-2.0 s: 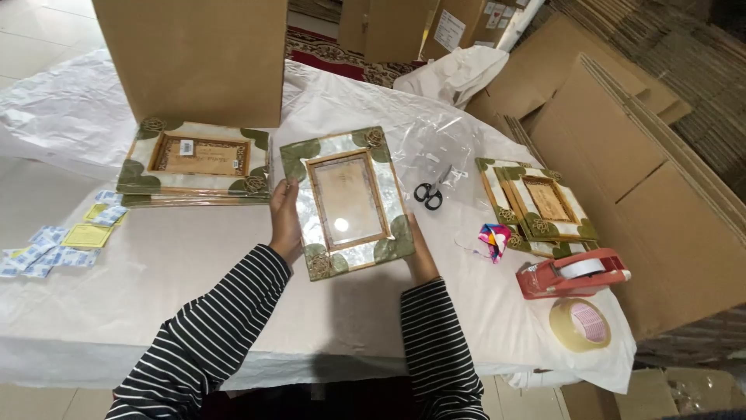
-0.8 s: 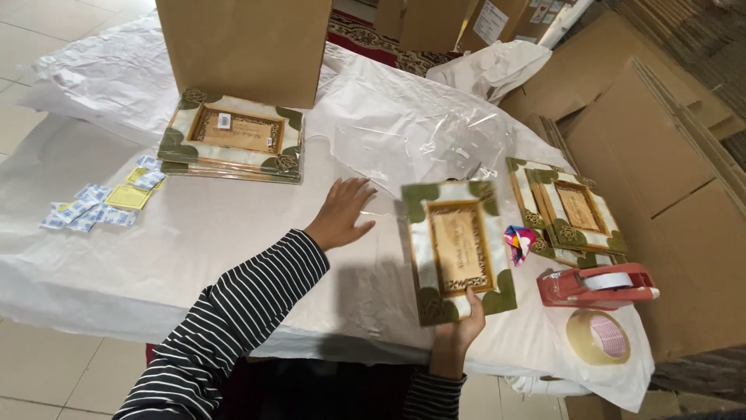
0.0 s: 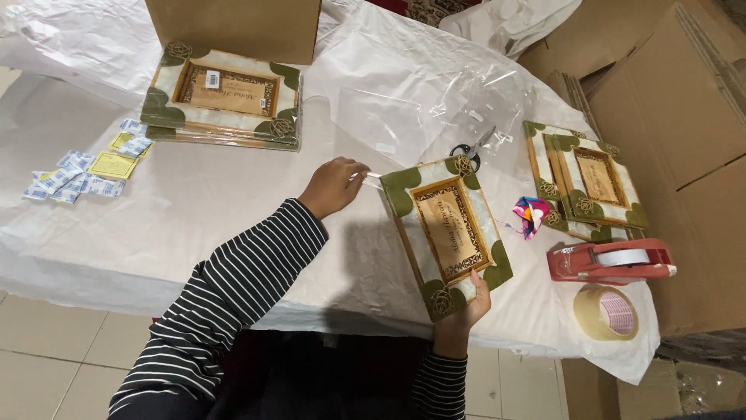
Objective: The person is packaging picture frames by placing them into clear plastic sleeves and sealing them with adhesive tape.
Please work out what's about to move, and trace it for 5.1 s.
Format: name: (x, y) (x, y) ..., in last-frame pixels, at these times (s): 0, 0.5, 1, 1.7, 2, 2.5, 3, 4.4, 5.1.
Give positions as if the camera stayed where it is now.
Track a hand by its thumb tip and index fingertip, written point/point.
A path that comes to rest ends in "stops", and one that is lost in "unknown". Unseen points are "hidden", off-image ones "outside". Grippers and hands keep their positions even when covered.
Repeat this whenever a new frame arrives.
green and white picture frame: (446, 236) (424, 264) (402, 273) (418, 268) (415, 268) (418, 276) (417, 275) (415, 267) (417, 262)
clear plastic sleeve: (380, 135) (381, 146) (380, 148) (378, 153) (373, 152) (381, 155) (380, 157) (379, 158) (382, 153)
left hand: (365, 173)/(368, 173) (364, 192)/(374, 187) (368, 203)/(384, 192) (345, 212)/(381, 197) (338, 217)/(376, 199) (353, 219)/(367, 202) (348, 219)/(356, 209) (351, 213)/(349, 214) (344, 191)/(333, 180)
right hand: (473, 272)/(470, 257) (464, 305)/(454, 303) (443, 313)/(432, 291) (450, 308)/(445, 285) (445, 308)/(440, 291) (422, 327)/(436, 315) (419, 328)/(438, 314) (425, 314)/(426, 306) (434, 310)/(430, 293)

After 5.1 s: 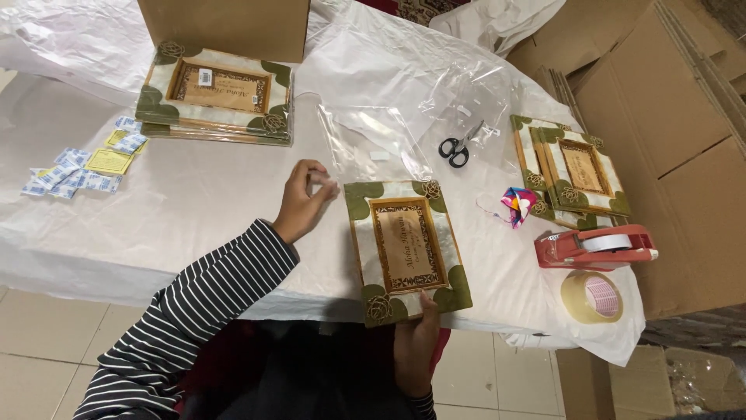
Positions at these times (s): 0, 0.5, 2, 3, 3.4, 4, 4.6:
green and white picture frame: (407, 250) (392, 242) (384, 208) (386, 212) stops
clear plastic sleeve: (371, 145) (367, 131) (416, 57) (418, 63) stops
left hand: (335, 182)/(324, 172) (342, 185)/(332, 149) (346, 192)/(340, 119) (342, 203)/(350, 155) (352, 203)/(359, 168) (345, 201)/(354, 161) (353, 199)/(361, 136)
right hand: (424, 295)/(420, 279) (404, 291)/(410, 273) (473, 186)/(469, 176) (478, 193)/(477, 195) (477, 201)/(475, 198) (477, 199)/(493, 199) (477, 205)/(491, 217)

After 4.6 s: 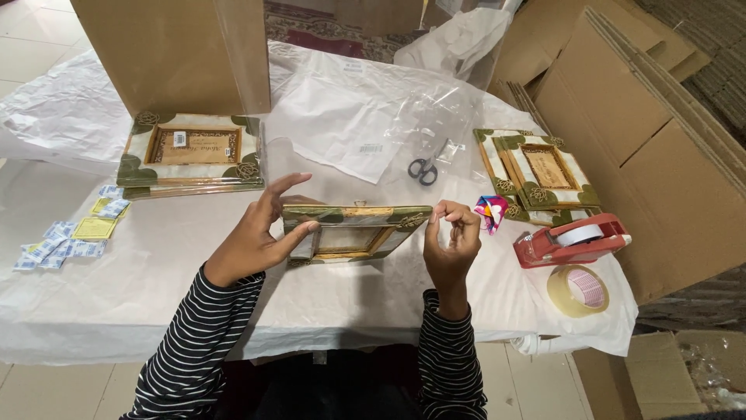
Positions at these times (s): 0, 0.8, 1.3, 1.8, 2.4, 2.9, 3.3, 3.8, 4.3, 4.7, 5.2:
clear plastic sleeve: (356, 103) (357, 103) (358, 101) (358, 103) (368, 112) (368, 113) (363, 107) (364, 106) (369, 111) (369, 109) (372, 115)
left hand: (314, 224)/(311, 167) (305, 225)/(308, 188) (308, 225)/(311, 190) (308, 223)/(312, 188) (309, 229)/(312, 195) (309, 234)/(314, 201) (311, 227)/(314, 198) (314, 224)/(318, 196) (312, 226)/(315, 198) (310, 222)/(312, 192) (311, 223)/(312, 193)
right hand: (435, 213)/(448, 222) (434, 221)/(438, 211) (435, 219)/(429, 218) (414, 223)/(413, 224) (417, 226)/(423, 230) (404, 231)/(419, 227) (412, 220)/(421, 219) (423, 231)/(424, 240) (437, 218)/(433, 210) (427, 219)/(431, 207) (429, 218)/(436, 210)

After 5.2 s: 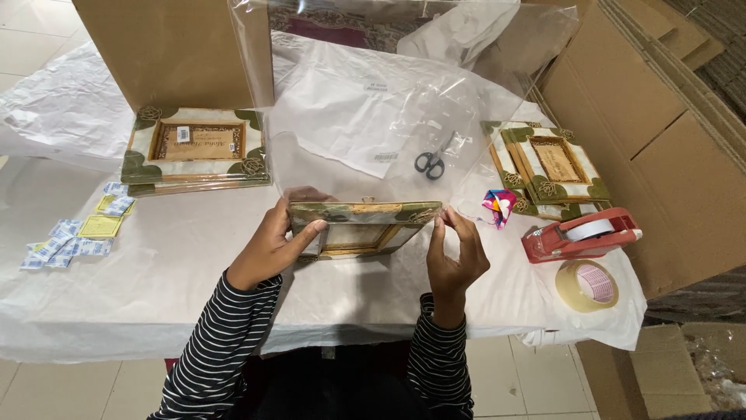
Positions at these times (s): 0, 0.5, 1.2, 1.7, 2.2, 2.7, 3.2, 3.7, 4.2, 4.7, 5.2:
clear plastic sleeve: (382, 111) (394, 119) (393, 140) (398, 150) (400, 167) (399, 182) (390, 173) (390, 156) stops
left hand: (320, 223)/(321, 191) (320, 226)/(321, 194) (316, 223)/(324, 207) (317, 223)/(328, 205) (318, 233)/(323, 198) (316, 240)/(317, 189) (324, 242)/(354, 174) (292, 244)/(348, 158) (282, 244)/(334, 161) (272, 220)/(361, 154) (279, 208)/(370, 151)
right hand: (440, 217)/(448, 209) (437, 213)/(443, 221) (439, 217)/(450, 208) (438, 217)/(450, 210) (438, 224)/(450, 219) (439, 229)/(449, 225) (428, 235)/(445, 227) (422, 230)/(440, 220) stops

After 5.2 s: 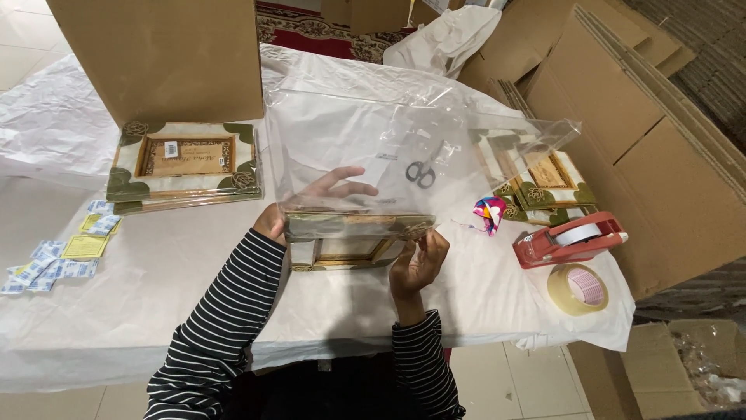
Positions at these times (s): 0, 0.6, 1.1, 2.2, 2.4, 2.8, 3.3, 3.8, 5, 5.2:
clear plastic sleeve: (381, 169) (384, 163) (375, 165) (377, 198) (376, 204) (378, 216) (377, 206) (373, 208) (367, 208) (366, 205)
left hand: (271, 230)/(362, 168) (285, 231)/(341, 182) (318, 235)/(317, 221) (317, 249)/(317, 238) (320, 258)/(315, 214) (311, 275)/(318, 220) (323, 266)/(321, 242) (318, 261)/(303, 251) (307, 262)/(301, 250) (305, 263)/(299, 250)
right hand: (414, 242)/(433, 232) (413, 242)/(432, 234) (412, 252)/(426, 237) (409, 252)/(417, 247) (407, 254)/(419, 246) (407, 255)/(420, 243) (409, 251)/(409, 244) (417, 246)/(415, 248) (421, 238)/(421, 239) (420, 234)/(421, 238)

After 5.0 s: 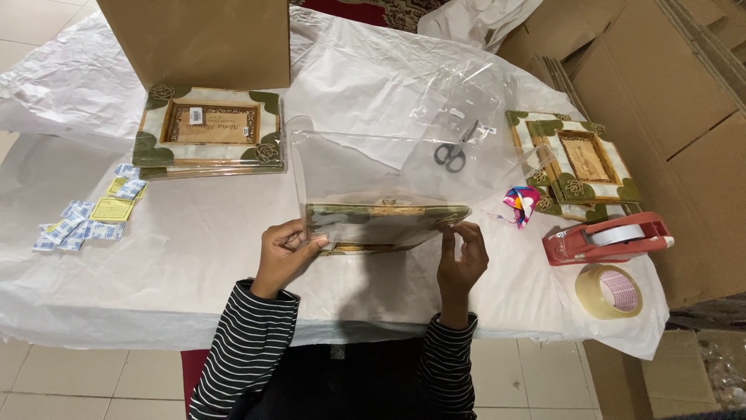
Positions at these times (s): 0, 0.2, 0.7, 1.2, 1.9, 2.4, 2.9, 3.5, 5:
clear plastic sleeve: (394, 191) (393, 188) (388, 179) (394, 195) (388, 208) (384, 213) (383, 218) stops
left hand: (327, 243)/(322, 231) (325, 244)/(320, 230) (322, 239)/(315, 234) (329, 242)/(323, 228) (326, 252)/(323, 243) (322, 256)/(325, 246) (318, 257)/(308, 240) (319, 258)/(318, 248) (318, 261)/(308, 246)
right hand: (449, 228)/(448, 229) (447, 224)/(448, 228) (449, 223)/(447, 227) (449, 233)/(446, 238) (437, 239)/(436, 243) (431, 243)/(428, 245) (430, 244)/(426, 247) (416, 251)/(419, 233) (428, 245)/(424, 240)

